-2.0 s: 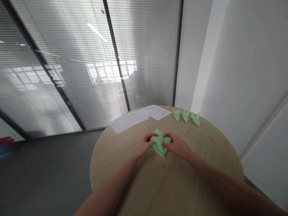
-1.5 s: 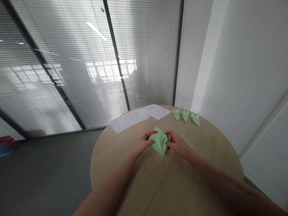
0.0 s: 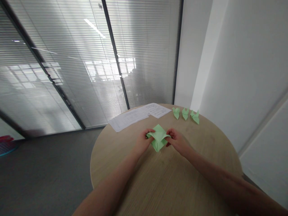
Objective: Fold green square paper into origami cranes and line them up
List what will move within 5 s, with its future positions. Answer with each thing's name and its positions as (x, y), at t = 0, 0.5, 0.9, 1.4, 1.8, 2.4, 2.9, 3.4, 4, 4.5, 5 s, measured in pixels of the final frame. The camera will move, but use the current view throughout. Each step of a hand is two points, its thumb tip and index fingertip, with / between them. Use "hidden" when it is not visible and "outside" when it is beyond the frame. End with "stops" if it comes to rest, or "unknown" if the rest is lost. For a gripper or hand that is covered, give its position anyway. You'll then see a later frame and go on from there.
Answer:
green folded origami paper: (158, 137) (157, 141) (156, 138) (156, 140) (155, 139) (155, 141) (157, 141) (158, 144) (159, 140) (159, 138) (161, 139)
left hand: (154, 138)/(155, 133) (153, 133)/(154, 135) (151, 131)/(152, 135) (153, 131)/(153, 135) (152, 131)/(151, 135) (152, 132)/(150, 127) (150, 135)/(153, 128) (153, 133)/(152, 139) (155, 133)/(155, 131) (154, 133)/(156, 137) (155, 134)/(156, 134)
right hand: (164, 137)/(167, 136) (161, 142)/(160, 134) (167, 132)/(159, 133) (162, 136)/(159, 129) (157, 144)/(157, 129) (157, 148)/(154, 135) (162, 143)/(157, 137) (162, 145)/(158, 138) (163, 140)/(160, 133) (159, 140)/(159, 137) (161, 143)/(162, 131)

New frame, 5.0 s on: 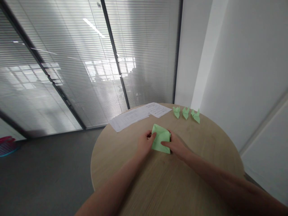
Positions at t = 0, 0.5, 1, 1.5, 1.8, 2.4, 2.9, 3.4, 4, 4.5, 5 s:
green folded origami paper: (161, 139) (160, 144) (159, 146) (159, 146) (159, 146) (159, 145) (158, 149) (157, 153) (158, 153) (156, 160) (158, 162)
left hand: (155, 133)/(157, 134) (155, 134)/(157, 134) (155, 135)/(155, 138) (153, 133)/(154, 133) (148, 133)/(150, 133) (152, 129)/(150, 129) (155, 131)/(156, 137) (151, 128)/(155, 130) (155, 131)/(158, 133) (153, 145)/(158, 141) (154, 157)/(157, 152)
right hand: (162, 143)/(163, 131) (161, 145)/(158, 134) (158, 144)/(158, 133) (159, 148)/(159, 131) (161, 148)/(157, 135) (161, 146)/(160, 136) (160, 142)/(161, 140) (159, 149)/(156, 144) (160, 141)/(158, 145) (163, 145)/(163, 144) (164, 158)/(163, 156)

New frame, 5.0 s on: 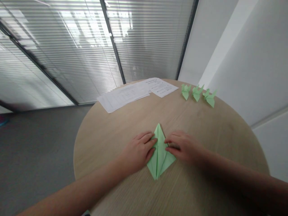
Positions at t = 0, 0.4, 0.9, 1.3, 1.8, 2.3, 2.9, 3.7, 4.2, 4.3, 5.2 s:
green folded origami paper: (160, 154) (159, 157) (166, 146) (170, 142) (168, 141) (168, 144) stops
left hand: (155, 148)/(158, 141) (152, 157)/(157, 151) unknown
right hand: (167, 149)/(166, 147) (166, 150)/(161, 149) (172, 134)/(170, 135) (170, 130)/(167, 127) (170, 131)/(166, 128) (172, 127)/(167, 126) (171, 128)/(167, 127) (170, 128)/(166, 127) (169, 130)/(166, 128) (169, 129)/(165, 129) (171, 127)/(166, 124)

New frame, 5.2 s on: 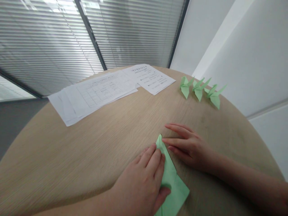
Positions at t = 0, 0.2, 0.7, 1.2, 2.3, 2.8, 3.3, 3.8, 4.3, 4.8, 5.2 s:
green folded origami paper: (168, 179) (169, 179) (169, 179) (171, 188) (170, 187) (172, 190) (182, 181) (177, 171) (185, 159) (185, 153) (184, 152)
left hand: (172, 189)/(166, 158) (171, 189)/(165, 158) (171, 190)/(166, 159) (168, 198)/(173, 167) (168, 196)/(174, 168) (172, 198)/(171, 166) (160, 178)/(165, 168) outside (159, 191)/(169, 180) (159, 197)/(171, 183) (160, 196)/(173, 184)
right hand: (171, 147)/(163, 142) (171, 147)/(162, 142) (174, 140)/(165, 134) (177, 144)/(174, 148) (173, 144)/(178, 137) (177, 143)/(176, 144) (175, 155)/(172, 160) (170, 164)/(168, 167) (179, 170)/(184, 175) (176, 164)/(183, 167) (175, 164)/(183, 168)

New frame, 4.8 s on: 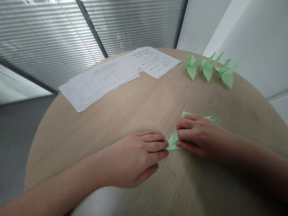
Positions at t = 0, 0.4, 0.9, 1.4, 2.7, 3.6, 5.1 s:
green folded origami paper: (187, 132) (186, 131) (187, 130) (188, 130) (188, 131) (193, 132) (171, 159)
left hand: (160, 168)/(172, 157) (161, 167)/(174, 158) (163, 165)/(175, 153) (162, 164)/(177, 151) (167, 170)/(175, 152) (168, 167)/(173, 152) (161, 152)/(170, 128)
right hand: (178, 142)/(185, 146) (177, 143)/(185, 146) (177, 142)/(184, 145) (176, 141)/(184, 144) (176, 142)/(183, 143) (199, 138)/(181, 116) (184, 138)/(179, 139)

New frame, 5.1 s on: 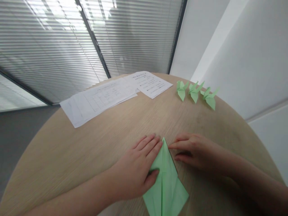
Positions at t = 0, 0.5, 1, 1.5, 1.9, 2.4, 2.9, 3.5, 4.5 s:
green folded origami paper: (165, 180) (165, 181) (165, 182) (166, 182) (166, 182) (168, 182) (169, 184) (170, 180) (170, 178)
left hand: (155, 171)/(164, 146) (159, 167)/(167, 150) (159, 165)/(162, 155) (162, 167)/(166, 158) (162, 168)/(165, 158) (162, 169)/(168, 159) (162, 176)/(159, 177) (162, 175)/(166, 168) (162, 171)/(166, 166)
right hand: (177, 156)/(172, 157) (176, 153)/(170, 152) (171, 148)/(162, 143) (171, 147)/(162, 147) (170, 149)/(164, 150) (171, 148)/(163, 147) (172, 148)/(163, 143) (170, 144)/(165, 140) (180, 164)/(174, 172)

